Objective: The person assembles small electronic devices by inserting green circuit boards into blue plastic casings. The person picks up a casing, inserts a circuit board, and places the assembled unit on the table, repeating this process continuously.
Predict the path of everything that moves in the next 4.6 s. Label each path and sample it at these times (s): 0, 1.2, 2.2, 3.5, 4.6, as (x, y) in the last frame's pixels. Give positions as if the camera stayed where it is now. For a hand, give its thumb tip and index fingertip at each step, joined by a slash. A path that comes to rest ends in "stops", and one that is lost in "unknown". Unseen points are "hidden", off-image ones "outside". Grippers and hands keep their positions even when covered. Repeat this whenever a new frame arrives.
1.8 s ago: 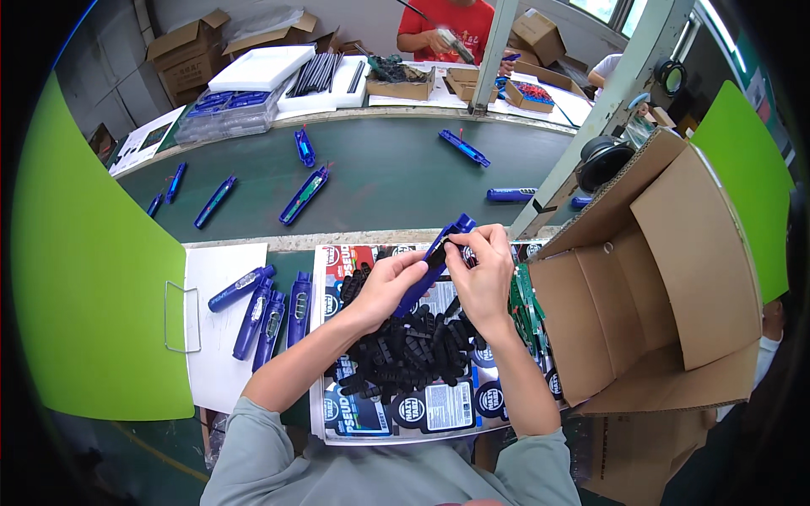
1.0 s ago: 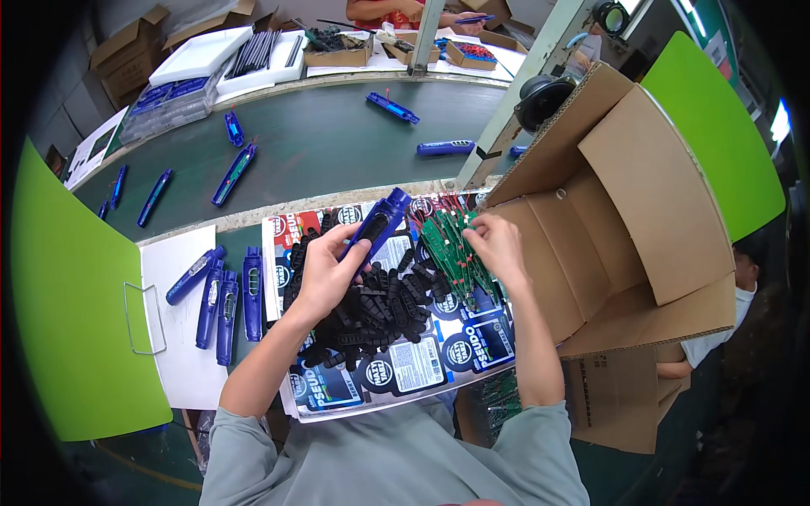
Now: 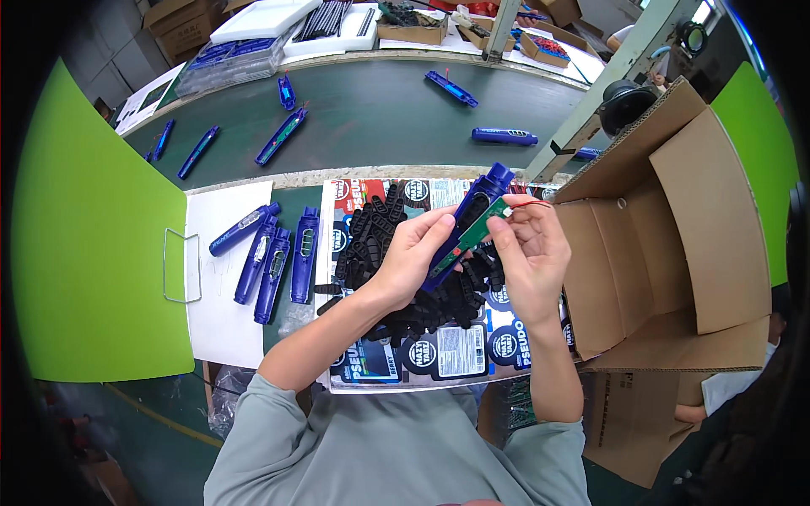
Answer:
blue plastic casing: (466, 225) (477, 206) (284, 135) stops
blue plastic casing: (504, 135) (504, 135) (504, 135) (473, 200) (445, 207)
green circuit board: (472, 237) (475, 204) (284, 135) stops
black button strip: hidden hidden hidden (468, 202) (435, 208)
left hand: (451, 215)/(470, 206) (460, 227)/(468, 205) (408, 122)/(415, 105) (450, 218)/(450, 202) (427, 223)/(431, 206)
right hand: (494, 221)/(504, 199) (472, 205)/(490, 182) (484, 237)/(482, 226) (480, 199)/(515, 173) (539, 222)/(544, 215)

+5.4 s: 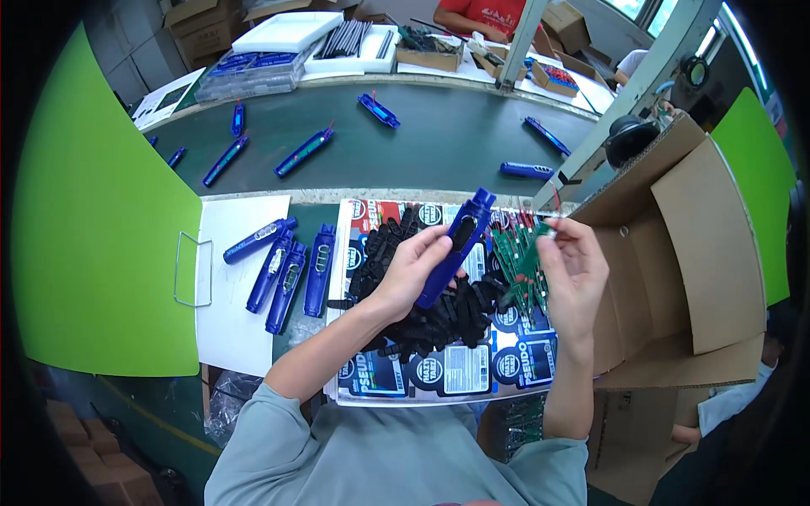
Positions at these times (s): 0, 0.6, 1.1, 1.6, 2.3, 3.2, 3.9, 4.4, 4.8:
blue plastic casing: (456, 247) (463, 253) (473, 260) (480, 257) (501, 249) (385, 141) (355, 146) stops
blue plastic casing: (526, 170) (526, 170) (526, 170) (526, 170) (526, 170) (526, 170) (485, 152) (507, 206) (515, 229)
green circuit board: (525, 263) (457, 275) (471, 267) (480, 265) (508, 246) (387, 140) (358, 143) stops
black button strip: hidden hidden hidden hidden hidden hidden (482, 260) (508, 217) (506, 228)
left hand: (449, 240)/(460, 230) (450, 244)/(467, 232) (460, 248)/(475, 236) (464, 244)/(480, 235) (479, 260)/(487, 238) (365, 153)/(367, 143) (462, 172)/(467, 156) (472, 228)/(478, 212) (484, 242)/(485, 235)
right hand: (541, 241)/(547, 221) (485, 255)/(494, 238) (490, 250)/(493, 234) (490, 246)/(494, 232) (493, 237)/(517, 219) (452, 276)/(449, 268) (493, 261)/(494, 256) (517, 225)/(519, 211) (514, 232)/(536, 215)

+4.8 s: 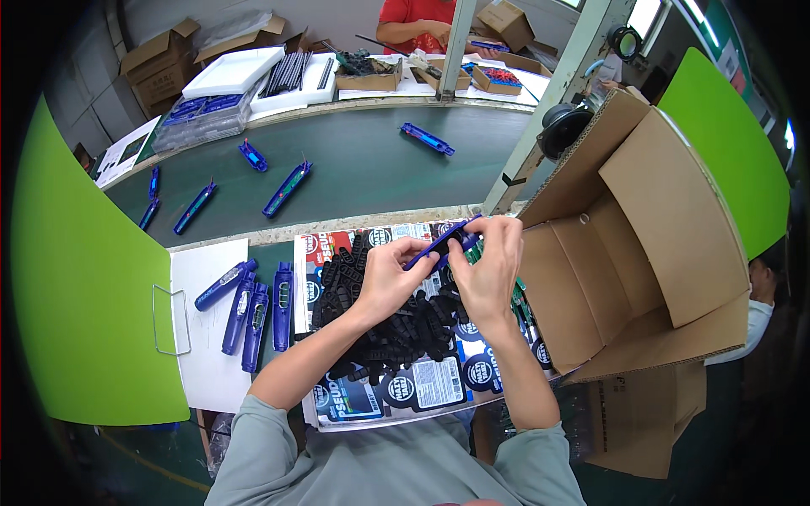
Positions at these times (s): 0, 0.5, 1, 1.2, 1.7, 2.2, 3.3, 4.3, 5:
blue plastic casing: (443, 244) (431, 256) (422, 259) (408, 261) (372, 274) (369, 283) (395, 208) (287, 191) (287, 191)
blue plastic casing: (225, 285) (225, 285) (225, 285) (225, 285) (225, 285) (225, 285) (225, 285) (225, 285) (358, 262)
green circuit board: hidden hidden hidden (493, 264) (377, 295) (373, 295) (397, 207) (288, 190) (288, 190)
black button strip: (448, 240) (423, 244) (417, 251) (420, 252) (423, 241) (423, 247) hidden hidden hidden
black button strip: hidden hidden hidden hidden hidden hidden hidden (469, 266) (414, 264)
left hand: (430, 258)/(431, 250) (415, 257)/(417, 244) (408, 265)/(412, 254) (411, 266)/(415, 257) (399, 251)/(413, 239) (404, 256)/(420, 247) (394, 224)/(391, 208) (251, 245)/(252, 232) (348, 267)/(359, 251)
right hand: (456, 244)/(474, 223) (507, 229)/(509, 225) (484, 254)/(491, 247) (500, 245)/(505, 239) (452, 264)/(461, 237) (442, 257)/(443, 239) (461, 251)/(471, 233) (469, 270)/(469, 253) (423, 257)/(426, 246)

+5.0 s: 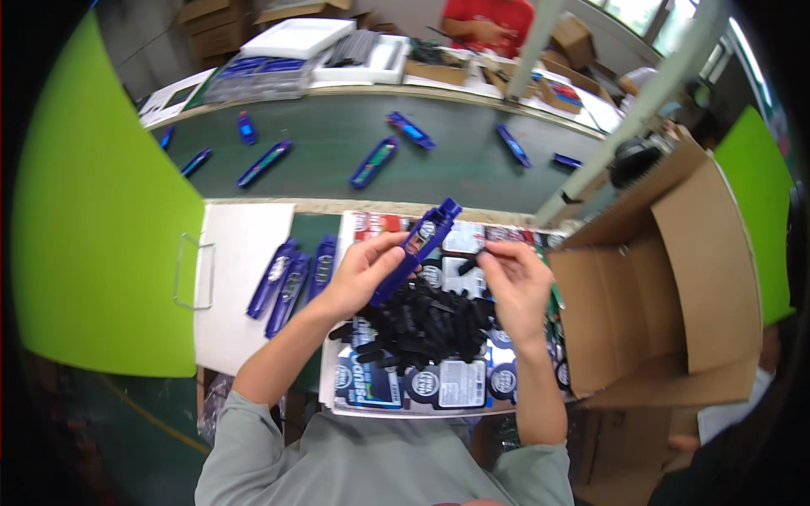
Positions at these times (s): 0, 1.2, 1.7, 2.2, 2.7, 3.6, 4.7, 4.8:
blue plastic casing: (415, 250) (450, 260) (454, 267) (469, 273) (469, 271) (481, 274) (492, 263) (488, 252)
green circuit board: hidden hidden (533, 287) (534, 282) (470, 287) (479, 284) (491, 262) (488, 251)
black button strip: (471, 263) (454, 255) (460, 261) (477, 262) (476, 260) hidden hidden hidden
left hand: (403, 253)/(414, 239) (448, 267)/(452, 252) (452, 272)/(457, 255) (467, 269)/(475, 257) (456, 263)/(471, 250) (472, 262)/(488, 253) (475, 279)/(483, 257) (472, 264)/(480, 242)
right hand: (482, 257)/(485, 247) (545, 282)/(547, 280) (531, 263)/(536, 259) (553, 267)/(563, 241) (490, 281)/(500, 254) (498, 276)/(505, 255) (492, 263)/(508, 246) (496, 267)/(513, 247)

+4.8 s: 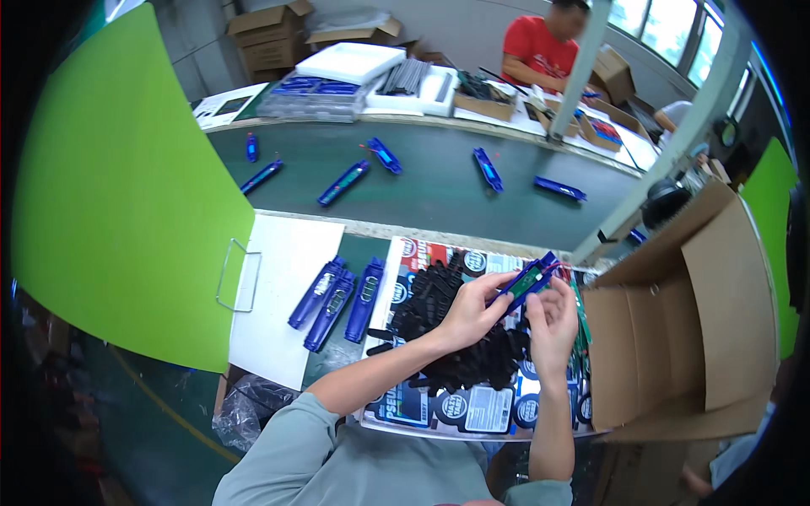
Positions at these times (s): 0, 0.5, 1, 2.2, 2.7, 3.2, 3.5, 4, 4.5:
blue plastic casing: (524, 283) (450, 182) (443, 174) (390, 188) stops
blue plastic casing: (559, 188) (559, 188) (559, 188) (553, 193) (570, 251) (566, 284) (572, 296) (579, 312) (577, 303)
green circuit board: (524, 282) (452, 180) hidden (391, 187) stops
black button strip: hidden hidden (495, 333) (542, 322) (539, 298) (557, 296) (542, 296) (545, 300) (513, 278)
left hand: (509, 294)/(517, 274) (437, 188)/(438, 180) (439, 178)/(441, 160) (502, 227)/(505, 204) (531, 289)/(535, 290) (527, 306)/(534, 291) (532, 311)/(536, 295) (530, 310)/(535, 295) (505, 289)/(510, 281)
right hand: (531, 297)/(548, 280) (496, 347)/(504, 329) (499, 346)/(500, 331) (557, 318)/(555, 312) (537, 308)/(545, 301) (564, 304)/(572, 289) (551, 295)/(562, 287) (551, 296)/(568, 284) (575, 304)/(575, 302)

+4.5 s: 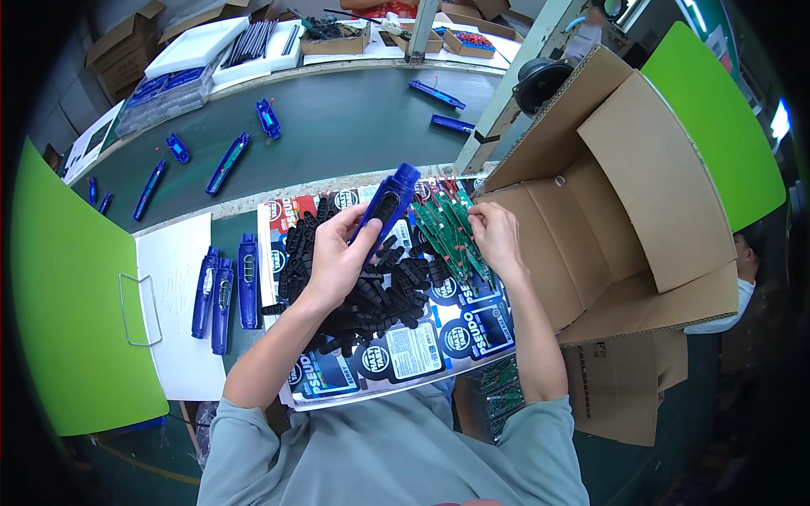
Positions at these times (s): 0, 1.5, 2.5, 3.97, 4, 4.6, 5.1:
blue plastic casing: (385, 211) (380, 231) (386, 234) (348, 151) (338, 146) (301, 133) (279, 132)
green circuit board: hidden (368, 252) (371, 245) (348, 152) (338, 146) (302, 133) (280, 133)
black button strip: (386, 206) (404, 214) hidden hidden hidden hidden hidden
left hand: (379, 221)/(384, 210) (380, 225)/(400, 210) (396, 223)/(414, 208) (347, 178)/(350, 161) (334, 166)/(336, 150) (286, 147)/(286, 139) (368, 137)/(378, 114)
right hand: (473, 215)/(473, 214) (422, 235)/(427, 216) (424, 222)/(423, 202) (456, 221)/(468, 201) (465, 223)/(472, 208) (403, 256)/(401, 245) (393, 264)/(388, 256)

